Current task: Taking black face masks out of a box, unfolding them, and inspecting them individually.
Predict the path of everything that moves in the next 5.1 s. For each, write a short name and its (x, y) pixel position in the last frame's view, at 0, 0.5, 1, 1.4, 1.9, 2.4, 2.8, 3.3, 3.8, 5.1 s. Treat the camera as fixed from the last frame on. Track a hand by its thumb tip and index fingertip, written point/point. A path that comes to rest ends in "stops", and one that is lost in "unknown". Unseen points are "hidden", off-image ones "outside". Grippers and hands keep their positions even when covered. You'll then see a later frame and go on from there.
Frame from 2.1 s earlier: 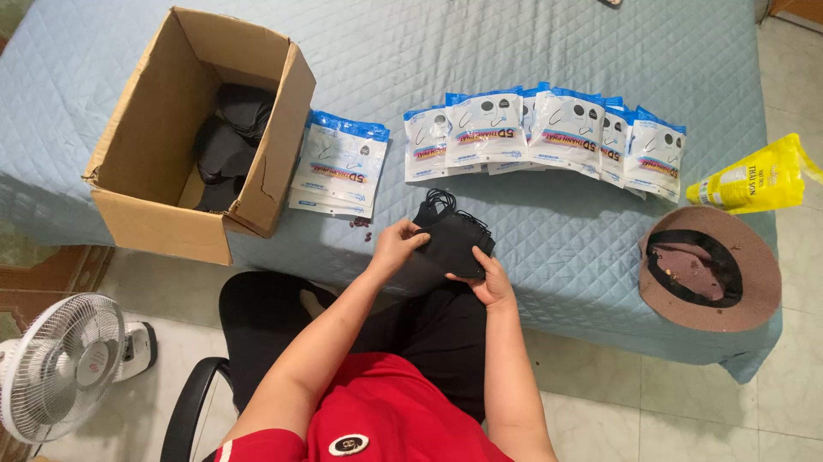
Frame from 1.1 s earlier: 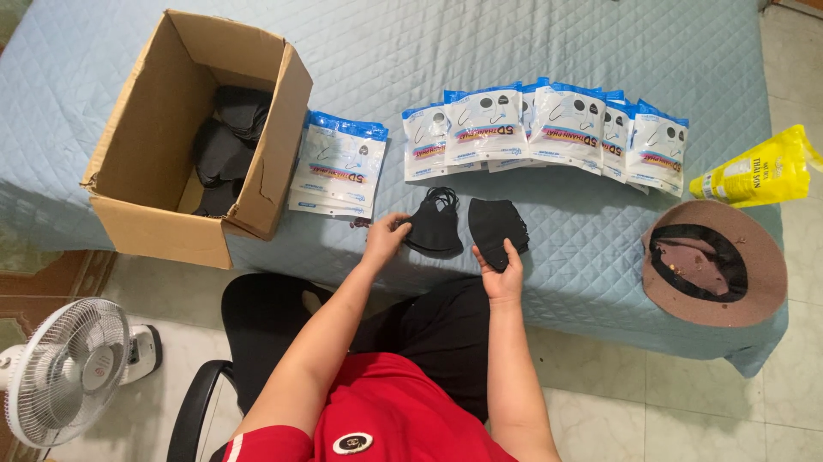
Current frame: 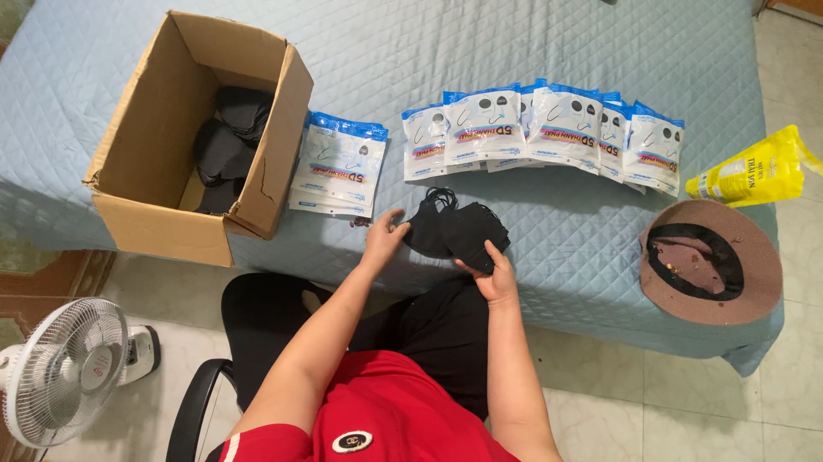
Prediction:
bunch of black face masks: (475, 236) (466, 243) (479, 243) (504, 233) (492, 233) (484, 234) (482, 234) (481, 235) (480, 236) (469, 242)
black face mask: hidden (457, 237) (451, 233) (435, 225) (433, 227) (433, 227) (433, 227) (433, 227) (433, 227) hidden
left hand: (407, 225)/(403, 213) (437, 236)/(430, 220) (426, 223)/(427, 220) (412, 225)/(412, 215) (409, 229)/(409, 219) (409, 228)/(410, 218) (409, 229)/(410, 218) (410, 229)/(410, 219) (409, 229)/(410, 218) (438, 234)/(432, 224)
right hand: (486, 240)/(478, 235) (473, 244)/(467, 237) (483, 237)/(474, 235) (517, 234)/(506, 233) (507, 233)/(497, 233) (509, 232)/(493, 231) (511, 231)/(490, 230) (505, 233)/(486, 232) (504, 233)/(484, 231) (484, 236)/(467, 239)

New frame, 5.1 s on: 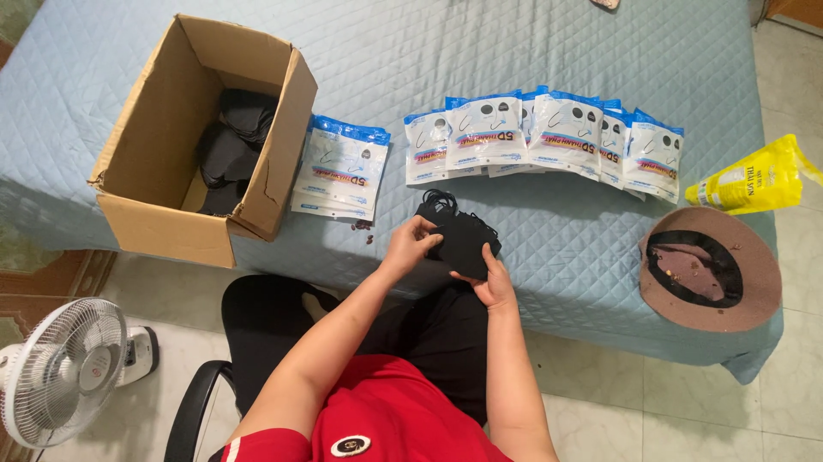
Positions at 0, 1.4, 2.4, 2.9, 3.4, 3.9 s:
bunch of black face masks: (471, 246) (477, 249) (496, 235) (492, 237) (481, 238) (472, 244)
black face mask: (463, 243) (456, 239) (434, 231) (433, 231) (433, 231) hidden
left hand: (439, 238)/(433, 228) (432, 234)/(431, 229) (409, 232)/(410, 220) (410, 232)/(410, 221) (407, 226)/(407, 217) (438, 233)/(435, 219)
right hand: (485, 241)/(469, 243) (484, 241)/(473, 242) (515, 237)/(501, 236) (510, 238)/(498, 235) (501, 239)/(487, 237) (479, 245)/(474, 239)

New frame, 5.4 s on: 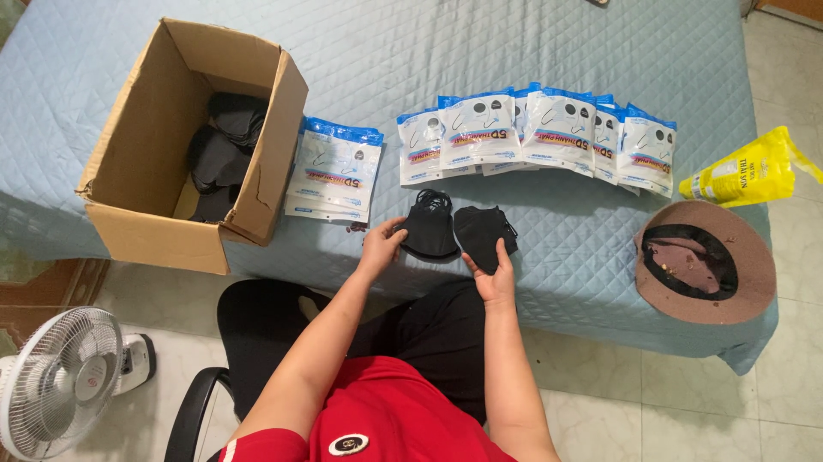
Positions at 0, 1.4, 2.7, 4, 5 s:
bunch of black face masks: (484, 236) (465, 245) (479, 236) (455, 242) (464, 245)
black face mask: hidden (455, 241) (428, 228) (423, 226) hidden
left hand: (405, 233)/(406, 221) (431, 236)/(426, 232) (403, 229)/(403, 219) (424, 262)/(413, 207) (429, 238)/(424, 226)
right hand: (501, 235)/(488, 236) (476, 240)/(467, 235) (492, 235)/(484, 236) (461, 240)/(455, 237) (468, 242)/(462, 235)

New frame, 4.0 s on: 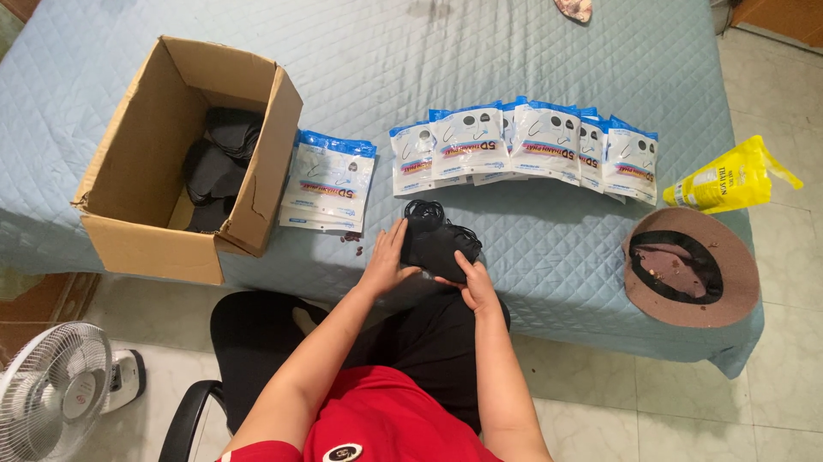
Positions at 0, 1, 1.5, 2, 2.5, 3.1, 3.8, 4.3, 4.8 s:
bunch of black face masks: (449, 252) (457, 254) (461, 254) (481, 246) (478, 242) (470, 245) (453, 251) (459, 256) (476, 249)
black face mask: hidden (448, 250) (444, 247) (429, 225) (418, 236) (418, 236) hidden hidden hidden
black face mask: hidden hidden hidden hidden hidden hidden hidden (441, 250) (429, 236)
left hand: (419, 271)/(407, 217) (423, 248)/(418, 236) (413, 240)/(416, 234) (397, 219)/(399, 214) (391, 237)/(393, 230) (391, 238)/(394, 231) (402, 234)/(406, 229) (412, 243)/(412, 241) (401, 227)/(402, 224)
right hand: (455, 249)/(449, 247) (461, 251)/(455, 245) (461, 251)/(457, 244) (479, 243)/(477, 242) (487, 242)/(484, 244) (479, 247)/(477, 242) (452, 259)/(455, 242) (455, 254)/(456, 242) (470, 247)/(471, 241)

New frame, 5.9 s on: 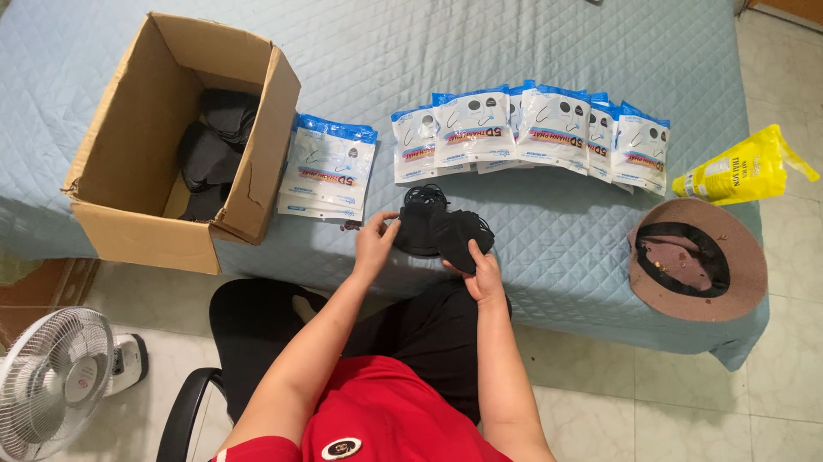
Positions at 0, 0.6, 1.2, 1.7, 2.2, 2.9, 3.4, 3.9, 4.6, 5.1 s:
bunch of black face masks: (462, 239) (449, 250) (461, 249) (487, 232) (466, 237) (448, 248) (450, 248) (475, 234) (471, 235) (456, 241)
black face mask: hidden (440, 247) (434, 232) (422, 221) (418, 227) hidden hidden hidden hidden hidden
black face mask: hidden hidden hidden hidden hidden (440, 244) (437, 240) (419, 199) (420, 225) (415, 226)
left hand: (397, 222)/(398, 216) (424, 242)/(416, 234) (409, 226)/(408, 221) (402, 222)/(401, 213) (397, 225)/(391, 215) (421, 243)/(416, 231) (410, 232)/(413, 228) (387, 207)/(387, 197) (397, 230)/(398, 218) (397, 223)/(399, 216)
right hand: (469, 238)/(461, 238) (451, 249)/(447, 238) (463, 240)/(455, 238) (500, 232)/(490, 235) (490, 231)/(472, 231) (458, 242)/(447, 244) (460, 240)/(449, 243) (494, 230)/(481, 233) (496, 231)/(479, 233) (472, 237)/(460, 238)

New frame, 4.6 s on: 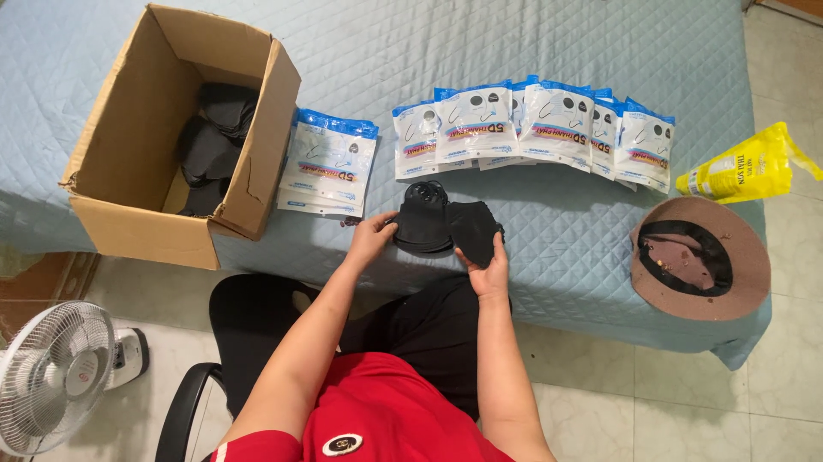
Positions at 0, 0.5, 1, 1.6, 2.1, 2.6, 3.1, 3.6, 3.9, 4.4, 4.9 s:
bunch of black face masks: (473, 231) (458, 237) (452, 243) (470, 240) (487, 231) (469, 233) (451, 244) (450, 246) (453, 247) (480, 226) (466, 228)
black face mask: hidden hidden (443, 239) (437, 230) (425, 213) (418, 222) hidden hidden hidden hidden hidden
black face mask: hidden hidden hidden hidden hidden hidden (444, 240) (440, 240) (435, 234) (423, 205) (417, 224)
left hand: (398, 225)/(400, 213) (398, 218)/(400, 211) (423, 236)/(421, 223) (411, 226)/(407, 219) (402, 214)/(402, 209) (394, 221)/(388, 211) (430, 238)/(426, 220) (417, 230)/(416, 223) (413, 223)/(415, 217) (396, 210)/(397, 200) (396, 225)/(390, 213)
right hand: (498, 227)/(481, 229) (474, 234)/(462, 234) (462, 238)/(453, 235) (479, 232)/(467, 233) (513, 230)/(492, 228) (489, 230)/(474, 231) (461, 238)/(452, 241) (463, 237)/(449, 237) (467, 235)/(456, 232) (505, 230)/(495, 226) (491, 231)/(481, 229)

